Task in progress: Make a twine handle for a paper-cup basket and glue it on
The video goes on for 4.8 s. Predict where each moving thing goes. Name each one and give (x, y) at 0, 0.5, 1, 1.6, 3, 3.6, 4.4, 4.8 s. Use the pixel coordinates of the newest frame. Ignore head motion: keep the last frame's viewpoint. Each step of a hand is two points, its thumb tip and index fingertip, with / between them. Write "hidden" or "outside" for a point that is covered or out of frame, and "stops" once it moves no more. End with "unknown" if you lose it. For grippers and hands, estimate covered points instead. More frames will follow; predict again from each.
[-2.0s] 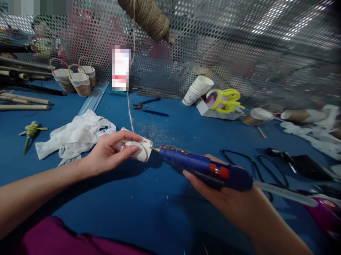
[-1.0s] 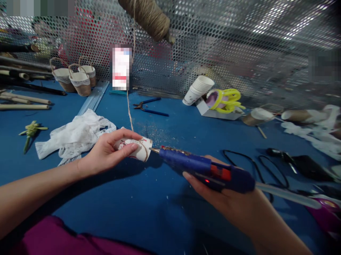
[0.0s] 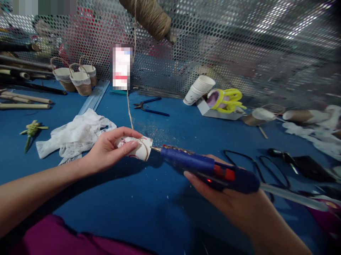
blue hot glue gun: (210, 171) (207, 169) (207, 172) (207, 174) (208, 169) (208, 173) (209, 166) (209, 144)
right hand: (190, 171)/(187, 179) (192, 166)/(189, 178) (188, 169)/(188, 178) (186, 173)/(186, 176) (191, 172)/(187, 171) (190, 171)/(187, 181) (190, 168)/(189, 172) (190, 150)/(186, 150)

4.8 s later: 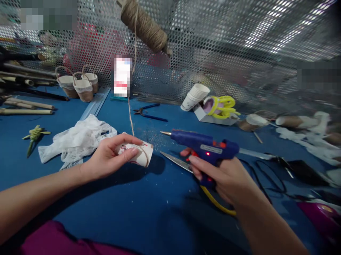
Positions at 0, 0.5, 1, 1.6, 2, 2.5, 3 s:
blue hot glue gun: (205, 149) (189, 129) (188, 133) stops
white printed paper cup: (138, 153) (137, 150) (141, 160) (138, 156) stops
strand of jute twine: (131, 118) (128, 115) (139, 114) (157, 108) (157, 109) (157, 109) (155, 109)
left hand: (139, 150)/(142, 145) (138, 147)/(140, 143) (142, 161)/(146, 156) (143, 152)/(143, 146) (143, 152)/(143, 147) stops
right hand: (188, 155)/(184, 154) (185, 130)/(187, 137) (141, 134)/(131, 140) (152, 137)/(153, 137) (151, 141)/(155, 144) (151, 139)/(156, 146) (150, 141)/(154, 147)

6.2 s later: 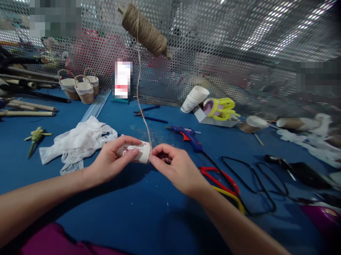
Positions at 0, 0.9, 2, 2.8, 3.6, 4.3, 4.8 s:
white printed paper cup: (136, 150) (138, 151) (139, 154) (137, 156) (137, 157) (146, 180) (141, 161)
strand of jute twine: (143, 116) (144, 116) (147, 115) (148, 116) (147, 109) (141, 116) (123, 124)
spool of jute twine: (145, 30) (145, 30) (145, 30) (145, 30) (145, 30) (147, 17) (141, 32)
left hand: (138, 150)/(141, 145) (138, 156)/(143, 151) (139, 151)/(141, 137) (141, 155)/(143, 144) (144, 162)/(145, 144) (147, 187)/(154, 166) (145, 165)/(147, 146)
right hand: (149, 156)/(149, 159) (152, 154)/(152, 159) (155, 152)/(155, 157) (153, 157)/(153, 162) (150, 107)/(149, 115) (142, 153)/(135, 155) (155, 144)/(151, 151)

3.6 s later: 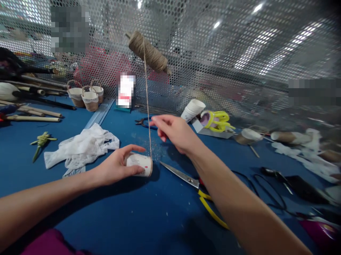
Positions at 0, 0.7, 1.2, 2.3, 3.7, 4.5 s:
blue hot glue gun: (184, 144) (184, 144) (184, 144) (186, 145) (189, 179) (189, 186)
white printed paper cup: (139, 164) (146, 187) (142, 168) (138, 167) (135, 160) (135, 162)
strand of jute twine: (149, 119) (143, 126) (126, 132) (126, 130) (124, 127) (124, 128)
spool of jute twine: (148, 52) (153, 48) (148, 62) stops
left hand: (145, 169)/(146, 152) (148, 194)/(155, 174) (146, 172)/(148, 154) (141, 156)/(143, 160) (139, 154)/(140, 155) (139, 154)/(140, 155)
right hand: (152, 118)/(150, 124) (143, 160)/(136, 163) (155, 152)/(152, 159) (190, 151)/(192, 150) (174, 185)/(171, 181) (176, 187)/(173, 188)

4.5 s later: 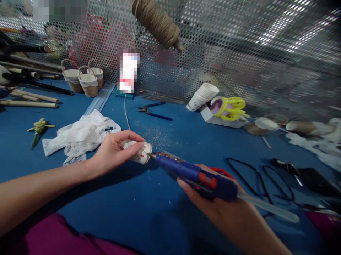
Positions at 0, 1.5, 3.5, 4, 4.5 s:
blue hot glue gun: (197, 177) (202, 179) (206, 178) (204, 180) (203, 182)
right hand: (182, 178)/(179, 179) (189, 184)/(185, 183) (193, 181)/(184, 172) (195, 183)/(186, 175) (196, 188)/(184, 182)

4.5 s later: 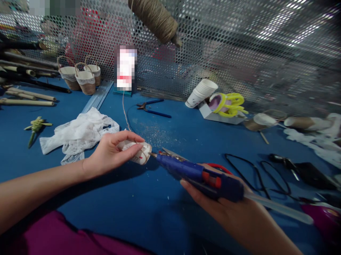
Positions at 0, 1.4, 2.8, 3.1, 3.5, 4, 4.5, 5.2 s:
blue hot glue gun: (200, 177) (203, 177) (205, 170) (206, 172) (203, 169) (200, 177) (198, 178) (200, 166)
right hand: (193, 183)/(182, 177) (194, 184)/(184, 183) (188, 180)/(187, 177) (188, 178)/(186, 171) (188, 180)/(185, 176) (187, 181)/(182, 180) (190, 181)/(183, 182) (186, 173)/(186, 181)

